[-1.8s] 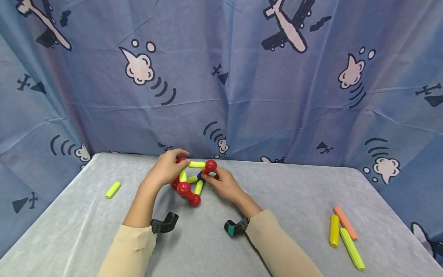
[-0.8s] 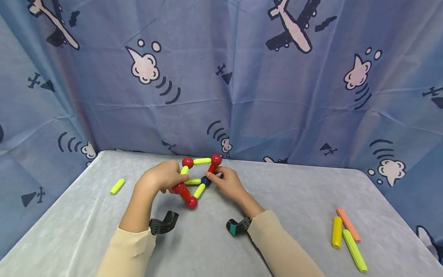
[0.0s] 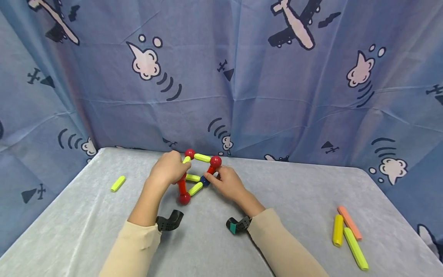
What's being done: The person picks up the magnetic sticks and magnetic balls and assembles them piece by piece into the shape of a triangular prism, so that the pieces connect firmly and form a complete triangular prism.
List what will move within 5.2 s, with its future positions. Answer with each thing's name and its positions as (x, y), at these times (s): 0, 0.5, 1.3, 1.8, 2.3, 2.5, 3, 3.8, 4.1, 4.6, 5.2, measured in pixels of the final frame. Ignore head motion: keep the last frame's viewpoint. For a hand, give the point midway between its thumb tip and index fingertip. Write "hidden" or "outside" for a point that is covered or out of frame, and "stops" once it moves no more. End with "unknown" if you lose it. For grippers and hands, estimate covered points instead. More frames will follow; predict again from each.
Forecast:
right hand: (216, 175) (215, 179) (209, 168) (210, 170) (209, 171) (209, 171) (206, 174) (214, 165) (213, 164) (214, 163) (212, 167)

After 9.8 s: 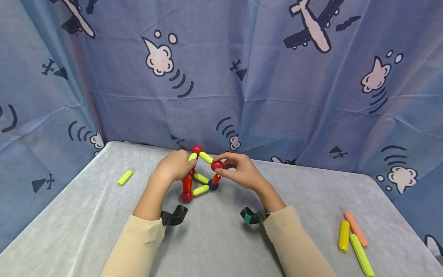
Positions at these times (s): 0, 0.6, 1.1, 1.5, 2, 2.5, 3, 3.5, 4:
magnetic stick-and-ball prism frame: (199, 173) (200, 173) (200, 173) (200, 173) (200, 173) (200, 173) (209, 164) stops
left hand: (199, 168) (199, 167) (200, 168) (203, 165) (202, 170) (196, 179) (203, 177) (209, 172) (208, 171)
right hand: (221, 167) (221, 166) (222, 167) (217, 177) (216, 182) (217, 181) (223, 180) (227, 176) (227, 175)

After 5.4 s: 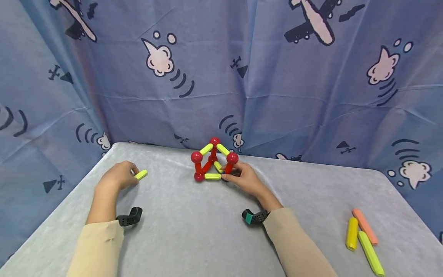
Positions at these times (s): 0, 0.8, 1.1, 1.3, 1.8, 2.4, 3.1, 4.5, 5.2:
short lime-green magnetic stick: (141, 175) (190, 147) (207, 155) (209, 156) (215, 158) (217, 159) (216, 159) (214, 156) (213, 156)
left hand: (146, 179) (202, 149) (219, 156) (221, 158) (227, 159) (228, 160) (227, 160) (210, 156) (210, 156)
right hand: (229, 172) (229, 172) (230, 172) (230, 172) (230, 172) (228, 172) (227, 173) (269, 188) (348, 215)

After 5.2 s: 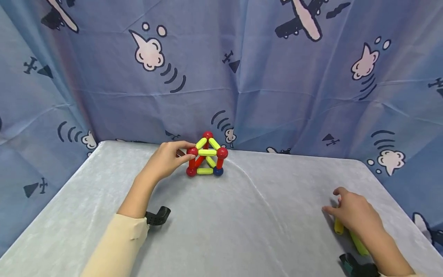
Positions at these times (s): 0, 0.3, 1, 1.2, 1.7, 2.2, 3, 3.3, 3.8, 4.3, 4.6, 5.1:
long yellow magnetic stick: (338, 225) (330, 218) (305, 197) (280, 180) (219, 147) (206, 151) (201, 160) (201, 160) (199, 160) (202, 167) (203, 167) (205, 164)
long lime-green magnetic stick: (359, 242) (356, 239) (352, 235) stops

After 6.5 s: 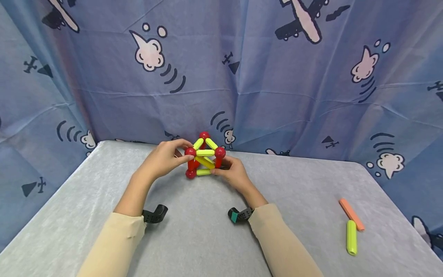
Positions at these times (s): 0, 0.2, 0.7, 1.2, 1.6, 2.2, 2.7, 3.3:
magnetic stick-and-ball prism frame: (204, 157) (206, 156) (214, 159) (212, 160) (212, 158) (217, 159) stops
short lime-green magnetic stick: (205, 153) (208, 151) (221, 148) (220, 148) (217, 143) stops
left hand: (202, 154) (205, 156) (221, 161) (210, 155) (213, 157) (218, 161) stops
right hand: (220, 165) (224, 161) (232, 157) (226, 161) (227, 161) (240, 162) (291, 183) (353, 230)

